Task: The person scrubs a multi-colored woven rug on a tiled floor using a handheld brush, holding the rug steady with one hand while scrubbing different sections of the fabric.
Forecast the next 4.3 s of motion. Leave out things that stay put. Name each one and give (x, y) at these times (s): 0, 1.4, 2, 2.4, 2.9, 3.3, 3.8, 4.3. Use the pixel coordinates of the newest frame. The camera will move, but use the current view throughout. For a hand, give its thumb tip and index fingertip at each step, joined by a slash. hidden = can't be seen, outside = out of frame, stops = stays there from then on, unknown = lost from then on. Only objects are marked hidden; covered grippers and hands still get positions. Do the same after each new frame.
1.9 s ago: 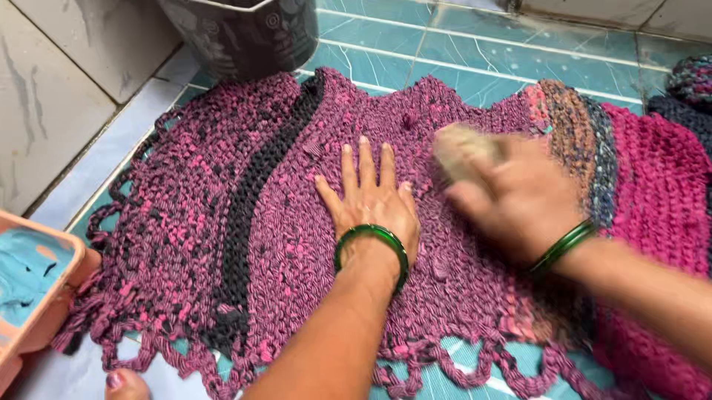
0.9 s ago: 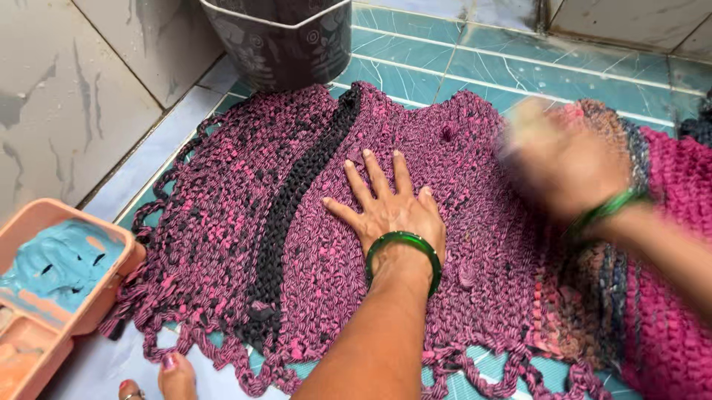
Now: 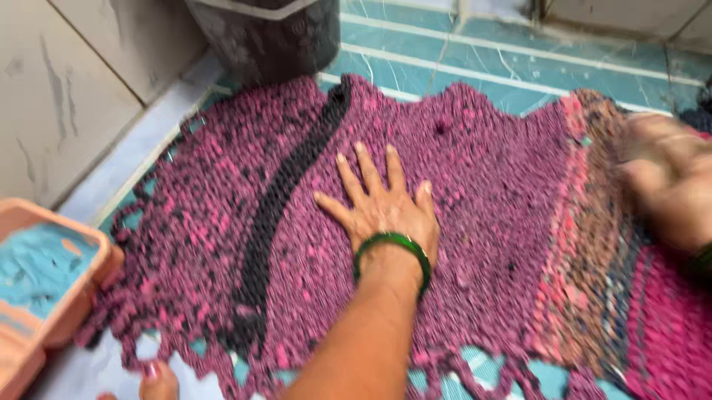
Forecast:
cream oval scrub brush: (651, 142) (624, 170) (572, 158) (629, 112) (535, 162) (482, 209) (547, 111) (614, 98)
left hand: (424, 185)/(387, 143) (420, 181)/(388, 144) (417, 183)/(386, 145) (416, 186)/(387, 144) (410, 186)/(383, 144) (415, 183)/(386, 144) (410, 185)/(378, 143) (411, 200)/(364, 139)
right hand: (593, 187)/(600, 148) (580, 204)/(600, 170) (560, 188)/(579, 183) (557, 160)/(563, 131) (532, 198)/(526, 159) (488, 223)/(484, 173) (531, 128)/(558, 101) (545, 125)/(564, 102)

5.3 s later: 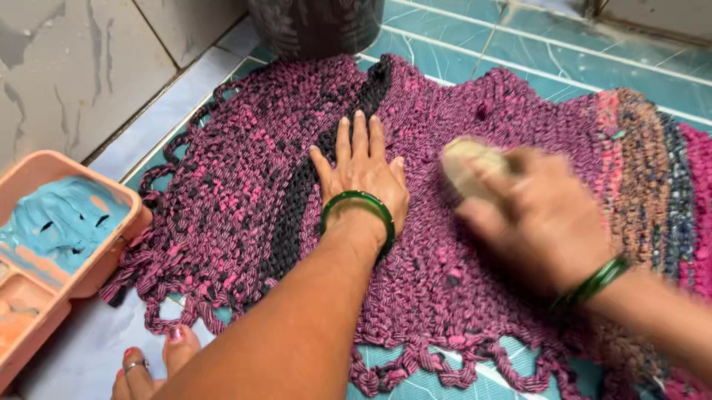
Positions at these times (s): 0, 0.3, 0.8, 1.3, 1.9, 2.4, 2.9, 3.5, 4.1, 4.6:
cream oval scrub brush: (476, 172) (560, 105) (588, 121) (535, 182) (538, 201) (484, 241) (553, 151) (643, 181) (620, 181) outside
pink, purple and navy striped woven rug: (545, 220) (546, 225) (551, 223) (552, 222) (556, 230) (551, 227) (548, 227) (545, 225) (508, 239) (499, 228)
left hand: (398, 163)/(371, 119) (404, 169)/(376, 125) (404, 164)/(377, 119) (401, 164)/(375, 120) (401, 168)/(375, 124) (402, 162)/(375, 120) (404, 161)/(376, 119) (439, 155)/(424, 103) (401, 151)/(375, 110) (523, 190)/(487, 129)
right hand: (475, 208)/(481, 159) (539, 116)/(561, 87) (564, 147)/(583, 108) (522, 221)/(536, 179) (527, 236)/(538, 192) (477, 273)/(495, 219) (536, 199)/(561, 173) (618, 192)/(658, 141) (591, 198)/(608, 147) outside

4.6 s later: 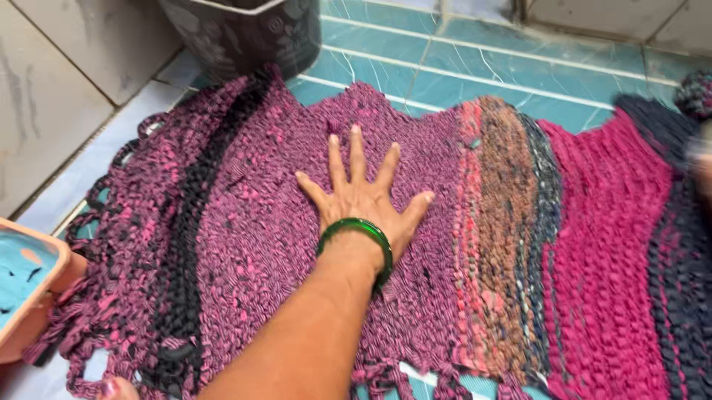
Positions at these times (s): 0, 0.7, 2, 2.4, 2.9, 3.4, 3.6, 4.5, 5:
cream oval scrub brush: (703, 150) (637, 118) (478, 114) (691, 126) (679, 155) (533, 177) outside (495, 215) (531, 193)
pink, purple and navy striped woven rug: (412, 231) (409, 232) (406, 233) (408, 231) (411, 223) (403, 210) (405, 201) (416, 211) (413, 214)
left hand: (427, 194)/(394, 138) (426, 200)/(393, 146) (423, 201)/(393, 145) (423, 197)/(392, 141) (425, 185)/(399, 135) (426, 223)/(407, 175) (427, 223)/(406, 171) (432, 229)/(412, 180) (431, 234)/(411, 186)
right hand: (603, 141)/(628, 117) (592, 120)/(618, 108) (471, 140)/(488, 114) (574, 117)/(594, 87) (587, 170)/(609, 117) (511, 209)/(538, 164) (688, 192)/outside (502, 241)/(502, 201) (526, 206)/(551, 179)

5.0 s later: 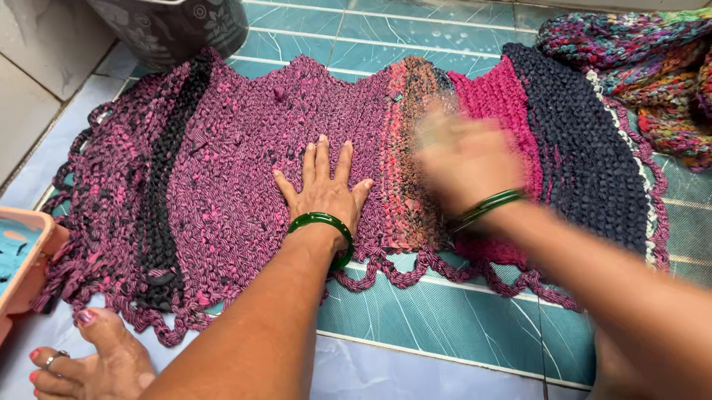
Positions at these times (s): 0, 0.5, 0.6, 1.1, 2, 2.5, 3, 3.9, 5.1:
cream oval scrub brush: (442, 133) (535, 104) (427, 122) (534, 107) (469, 113) (383, 125) (390, 125) (578, 98) hidden
pink, purple and navy striped woven rug: (350, 167) (351, 164) (354, 167) (353, 167) (356, 166) (352, 165) (351, 168) (348, 163) (371, 166)
left hand: (367, 181)/(346, 143) (367, 179)/(344, 142) (366, 180)/(345, 142) (365, 180)/(345, 142) (367, 181)/(347, 140) (364, 181)/(344, 137) (363, 183)/(344, 140) (363, 177)/(341, 133) (405, 178)/(374, 134)
right hand: (437, 144)/(457, 121) (518, 117)/(544, 100) (447, 141)/(467, 119) (503, 119)/(530, 100) (456, 141)/(471, 108) (376, 157)/(387, 122) (398, 137)/(432, 134) (514, 114)/(566, 99) (500, 116)/(529, 95)

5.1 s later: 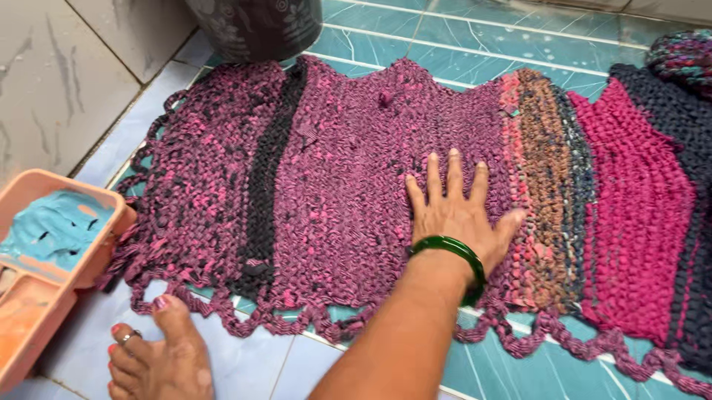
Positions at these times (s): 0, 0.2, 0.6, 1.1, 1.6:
cream oval scrub brush: hidden hidden (419, 149) (375, 144) (409, 130)
left hand: (506, 208)/(472, 155) (394, 159)/(370, 119) (339, 166)/(318, 128) (339, 166)/(321, 130) (337, 168)/(324, 131)

